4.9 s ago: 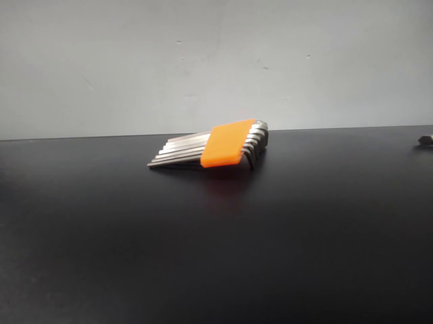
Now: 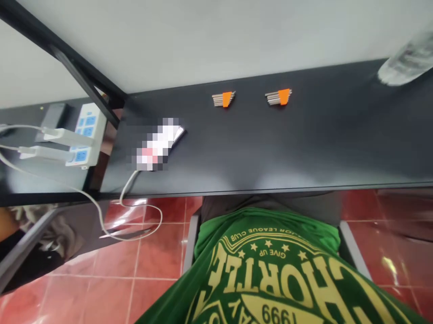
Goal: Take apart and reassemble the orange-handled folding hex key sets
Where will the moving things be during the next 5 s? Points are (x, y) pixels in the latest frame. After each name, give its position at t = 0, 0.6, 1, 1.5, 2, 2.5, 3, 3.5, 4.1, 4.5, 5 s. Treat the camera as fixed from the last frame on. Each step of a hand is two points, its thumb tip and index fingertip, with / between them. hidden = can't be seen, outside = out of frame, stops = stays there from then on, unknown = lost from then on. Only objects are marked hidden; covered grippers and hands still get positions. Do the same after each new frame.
orange hex key holder with keys: (225, 99) (225, 99) (225, 99) (225, 99) (225, 99) (225, 99) (225, 99) (225, 99) (223, 101) (247, 113) (243, 113)
orange hex key set: (281, 97) (281, 97) (281, 97) (281, 97) (281, 97) (262, 105) (247, 102) (251, 98) (259, 72) (264, 58) (264, 58)
smartphone with charging cable: (160, 146) (160, 146) (160, 146) (160, 146) (141, 128) (122, 118) stops

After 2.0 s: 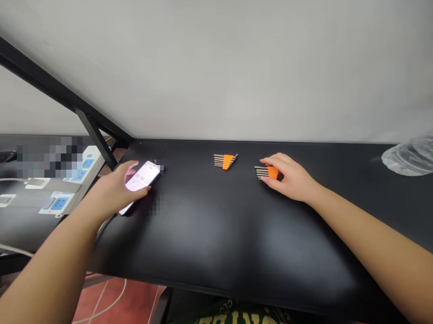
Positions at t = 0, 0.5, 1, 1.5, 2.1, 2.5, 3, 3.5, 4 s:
orange hex key holder with keys: (227, 161) (227, 161) (227, 161) (227, 161) (227, 166) (248, 198) (243, 194) (227, 180) (226, 177)
orange hex key set: (270, 172) (267, 176) (249, 179) (253, 178) (265, 150) (269, 154) stops
smartphone with charging cable: (139, 184) (125, 173) stops
left hand: (148, 186)/(138, 164) (179, 163)/(169, 147) (252, 190)/(250, 170) (251, 188)/(252, 170) (231, 176)/(230, 162) (248, 208)/(250, 194) (247, 208)/(243, 192) (229, 190)/(229, 177) (225, 185)/(227, 173)
right hand: (264, 178)/(259, 165) (274, 183)/(263, 168) (259, 183)/(249, 170) (255, 176)/(257, 172) (273, 168)/(263, 160) (250, 177)/(252, 191) (246, 175)/(251, 186) (250, 175)/(260, 177) (263, 186)/(264, 192)

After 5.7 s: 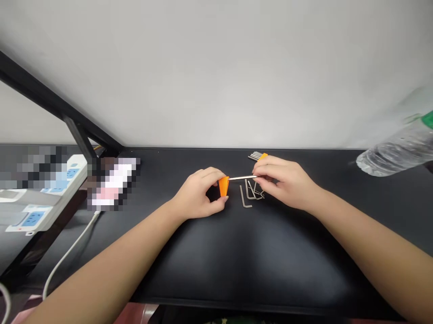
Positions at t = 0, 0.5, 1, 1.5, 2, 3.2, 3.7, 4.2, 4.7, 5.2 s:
orange hex key holder with keys: (224, 186) (233, 197) (228, 187) (223, 180) (223, 182) (229, 193) (228, 192) (224, 186) (225, 184) (222, 186)
large silver hex key: (242, 177) (238, 188) (232, 176) (228, 171) (226, 171) (234, 180) (233, 179) (228, 174) (226, 173) (224, 172)
medium silver hex key: (248, 191) (248, 191) (248, 191) (244, 187) (243, 175) (235, 186) (235, 186) (230, 180) stops
medium silver hex key: (244, 199) (244, 199) (244, 199) (244, 199) (244, 199) (244, 199) (244, 199) (244, 199) (237, 205) (248, 182)
left hand: (224, 197)/(228, 183) (234, 210)/(239, 192) (231, 197)/(231, 182) (225, 189)/(227, 174) (225, 191)/(226, 175) (232, 205)/(235, 185) (232, 204)/(234, 184) (228, 196)/(229, 179) (227, 192)/(233, 169) (226, 191)/(233, 177)
right hand: (259, 178)/(256, 185) (250, 190)/(243, 193) (252, 192)/(251, 193) (255, 197)/(256, 201) (256, 174)/(261, 173) (245, 182)/(246, 180) (252, 176)/(251, 171) (254, 177)/(254, 172) (246, 213)/(249, 212) (264, 188)/(264, 190)

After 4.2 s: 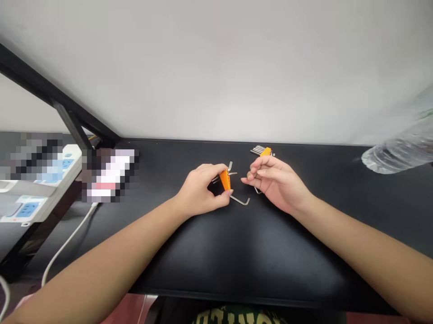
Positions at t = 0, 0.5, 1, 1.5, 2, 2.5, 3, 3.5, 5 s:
orange hex key holder with keys: (225, 180) (226, 178) (223, 180) (227, 182) (233, 190) (232, 189) (228, 181) stops
large silver hex key: (229, 167) (228, 166) (226, 165) (231, 168) (240, 177) (239, 175) (234, 170) stops
medium silver hex key: (240, 202) (238, 200) (252, 176) (244, 180) (240, 187) (239, 187) (234, 180) stops
thin silver hex key: hidden hidden (255, 188) (255, 188) (255, 188) (255, 188) (255, 188) hidden (241, 182)
left hand: (229, 190)/(230, 173) (228, 187)/(235, 163) (228, 185)/(235, 171) (230, 192)/(233, 162) (235, 199)/(243, 174) (234, 197)/(241, 176) (229, 191)/(234, 172) (230, 190)/(235, 171) (229, 192)/(230, 170)
right hand: (257, 171)/(257, 166) (247, 208)/(249, 207) (267, 183)/(268, 185) (262, 183)/(259, 187) (251, 189)/(240, 191) (245, 189)/(243, 191) (257, 181)/(255, 178) (255, 195)/(257, 200) (256, 184)/(254, 189)

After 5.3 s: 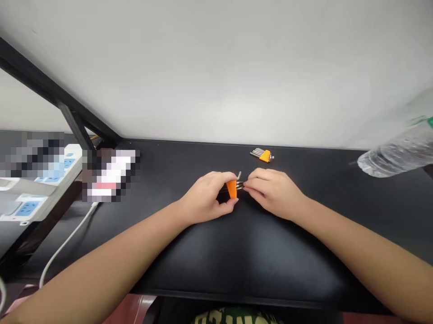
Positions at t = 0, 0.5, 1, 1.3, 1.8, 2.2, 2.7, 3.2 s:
orange hex key holder with keys: (232, 189) (232, 183) (230, 182) (230, 184) (231, 187) (233, 191) (233, 199) (228, 194)
large silver hex key: (239, 176) (236, 172) (234, 168) hidden hidden hidden hidden hidden
small silver hex key: hidden (257, 187) (253, 184) (242, 188) (240, 189) (241, 193) (247, 206) (241, 192)
left hand: (234, 198)/(238, 179) (233, 193)/(240, 186) (232, 192)/(235, 169) (232, 193)/(238, 170) (232, 195)/(239, 173) (234, 201)/(243, 180) (234, 210)/(245, 185) (233, 204)/(239, 177)
right hand: (250, 187)/(247, 189) (263, 188)/(263, 190) (254, 187)/(245, 178) (244, 189)/(243, 191) (246, 189)/(239, 193) (248, 195)/(238, 200) (251, 205)/(238, 212) (246, 193)/(231, 190)

